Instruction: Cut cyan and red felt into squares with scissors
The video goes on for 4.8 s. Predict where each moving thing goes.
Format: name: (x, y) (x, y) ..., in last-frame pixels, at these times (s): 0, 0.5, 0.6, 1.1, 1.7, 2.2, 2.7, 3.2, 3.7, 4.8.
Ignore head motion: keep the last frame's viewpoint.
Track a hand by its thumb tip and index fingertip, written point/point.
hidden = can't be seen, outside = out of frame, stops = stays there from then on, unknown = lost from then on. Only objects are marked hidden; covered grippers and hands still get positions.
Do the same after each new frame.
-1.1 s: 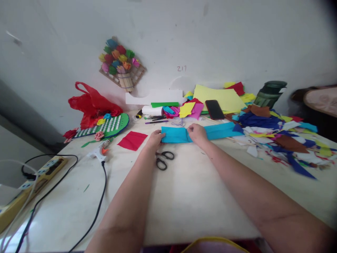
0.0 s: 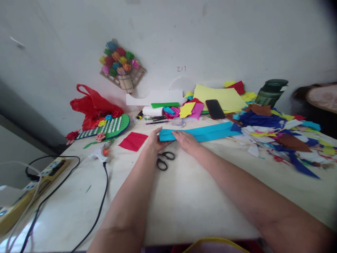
black-handled scissors: (163, 158) (163, 158) (163, 158) (163, 158) (163, 158) (159, 158) (181, 155) (194, 146) (182, 144) (180, 142)
long cyan felt strip: (199, 134) (197, 133) (195, 133) (191, 132) (187, 133) (181, 132) stops
left hand: (164, 128)/(168, 129) (166, 133)/(168, 131) (165, 132)/(167, 130) (161, 132)/(162, 129) (161, 135)/(161, 133) (155, 136)/(155, 135) (153, 136)/(153, 134) stops
right hand: (180, 138)/(171, 132) (179, 140)/(171, 134) (180, 140)/(173, 133) (180, 140)/(175, 134) (183, 144)/(177, 136) (158, 165)/(162, 160) (188, 164)/(185, 161) (191, 141)/(194, 153) (181, 140)/(182, 151) (180, 136)/(180, 150)

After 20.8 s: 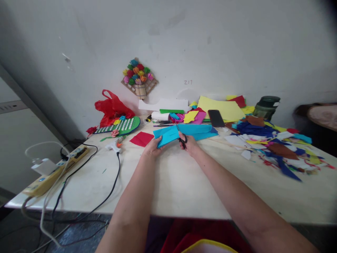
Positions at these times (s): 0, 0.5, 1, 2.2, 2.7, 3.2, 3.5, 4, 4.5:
black-handled scissors: (182, 138) (183, 138) (183, 138) (183, 139) (184, 139) (184, 138) (183, 137) (192, 133) (197, 137)
long cyan felt strip: (189, 131) (190, 131) (190, 130) (192, 130) (193, 131) (195, 131) (200, 133) stops
folded cyan felt piece: hidden hidden hidden hidden hidden hidden (168, 137) (162, 134) (162, 134)
right hand: (179, 132)/(180, 140) (181, 132)/(180, 140) (178, 134)/(181, 140) (179, 132)/(182, 140) (180, 132)/(181, 140) (180, 132)/(182, 139) (179, 134)/(182, 139) (189, 133)/(191, 134) (195, 139)/(200, 139)

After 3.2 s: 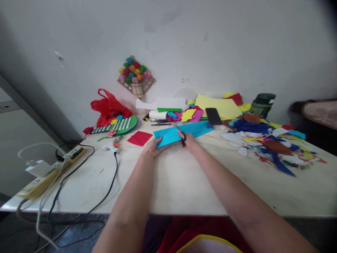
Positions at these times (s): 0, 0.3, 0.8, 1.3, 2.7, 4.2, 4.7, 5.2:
black-handled scissors: (181, 136) (180, 135) (190, 131) (195, 136) (176, 151) stops
folded cyan felt piece: hidden (166, 136) (160, 133) (160, 133) (168, 135) (172, 136) (170, 135) (168, 136)
left hand: (162, 137)/(162, 135) (160, 136)/(160, 134) (154, 133)/(154, 132) (155, 133)/(154, 132) (156, 128)/(160, 131) (164, 135)/(162, 130) (163, 134)/(161, 135) (161, 134)/(162, 133)
right hand: (177, 131)/(180, 138) (177, 133)/(180, 138) (186, 131)/(189, 133) (192, 137)/(197, 137) (177, 137)/(178, 128) (181, 136)/(182, 128) (188, 127)/(180, 131) (179, 138)/(178, 137)

